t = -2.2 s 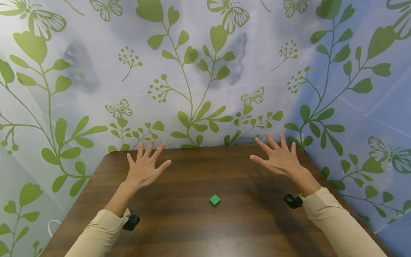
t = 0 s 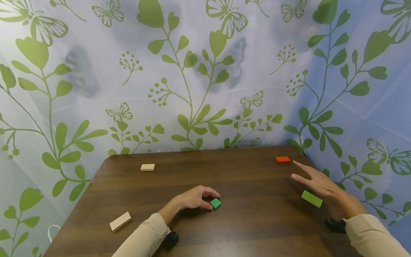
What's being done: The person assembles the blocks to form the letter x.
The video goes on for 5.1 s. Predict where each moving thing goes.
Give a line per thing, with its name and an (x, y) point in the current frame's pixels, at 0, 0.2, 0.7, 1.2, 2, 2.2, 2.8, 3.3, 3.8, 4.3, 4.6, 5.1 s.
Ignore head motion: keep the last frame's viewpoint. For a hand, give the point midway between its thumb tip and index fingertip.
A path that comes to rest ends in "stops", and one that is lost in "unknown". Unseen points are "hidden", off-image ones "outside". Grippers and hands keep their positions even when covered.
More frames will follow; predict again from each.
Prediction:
lime green rectangular block: (312, 199) (312, 199) (312, 199) (311, 198) (312, 197) (309, 194) (302, 190) (296, 187) (288, 185) (278, 185) (272, 185) (261, 186)
right hand: (298, 169) (298, 173) (303, 188) (309, 196) (312, 197) (310, 194) (302, 191) (294, 189) (287, 187) (277, 187) (271, 187) (260, 188)

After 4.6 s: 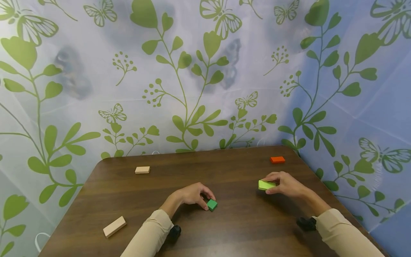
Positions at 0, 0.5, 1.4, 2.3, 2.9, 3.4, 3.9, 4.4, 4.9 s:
lime green rectangular block: (268, 186) (257, 187) (244, 191) (234, 199) (229, 206) (226, 209) (223, 210) stops
right hand: (266, 187) (256, 189) (242, 193) (233, 202) (228, 209) (224, 212) (222, 214) stops

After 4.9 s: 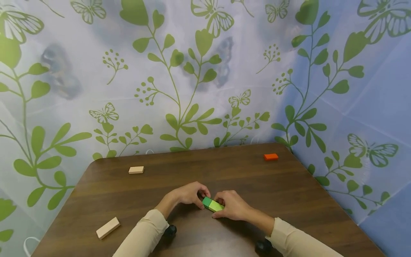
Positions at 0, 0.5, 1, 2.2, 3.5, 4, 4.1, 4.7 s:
plain wooden rectangular block: (108, 228) (108, 228) (108, 228) (108, 228) (107, 229) (116, 222) (119, 221) (135, 218)
left hand: (210, 205) (208, 203) (184, 198) (112, 221) (110, 230) (119, 224) (122, 222) (139, 221)
right hand: (216, 212) (215, 209) (215, 200) (211, 204) stops

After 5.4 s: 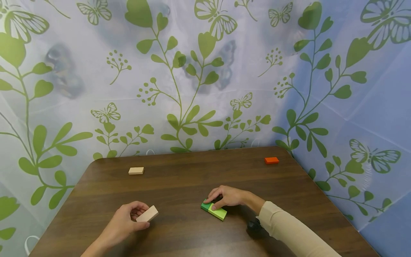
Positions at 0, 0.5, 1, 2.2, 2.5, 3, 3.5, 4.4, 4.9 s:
plain wooden rectangular block: (147, 216) (165, 216) (177, 217) (195, 216) stops
left hand: (152, 219) (169, 220) (182, 222) (200, 220) (202, 219) (204, 219) (204, 219) (204, 219) (204, 210)
right hand: (210, 207) (210, 208) (211, 207) (210, 207) (210, 207) (210, 207) (210, 207) (210, 206) (215, 200)

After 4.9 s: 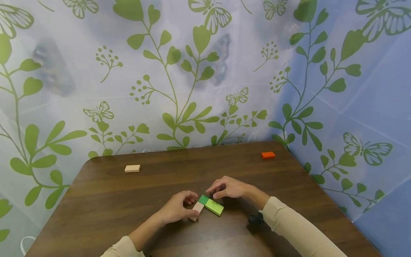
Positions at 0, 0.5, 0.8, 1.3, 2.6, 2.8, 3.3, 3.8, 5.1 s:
right hand: (213, 196) (223, 189) (229, 185) (235, 176) (255, 159) (259, 156) (266, 154) (269, 152) (273, 158)

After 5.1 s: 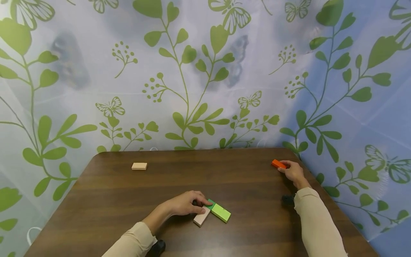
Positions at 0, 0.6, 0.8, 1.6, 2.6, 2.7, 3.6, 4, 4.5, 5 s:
orange rectangular block: (279, 165) (275, 164) (273, 162) (262, 161) (245, 164) (244, 166) (229, 180) (226, 185) (221, 191) (218, 195)
right hand: (283, 166) (279, 164) (276, 163) (265, 162) (248, 166) (246, 168) (231, 182) (228, 186) (224, 193) (220, 198)

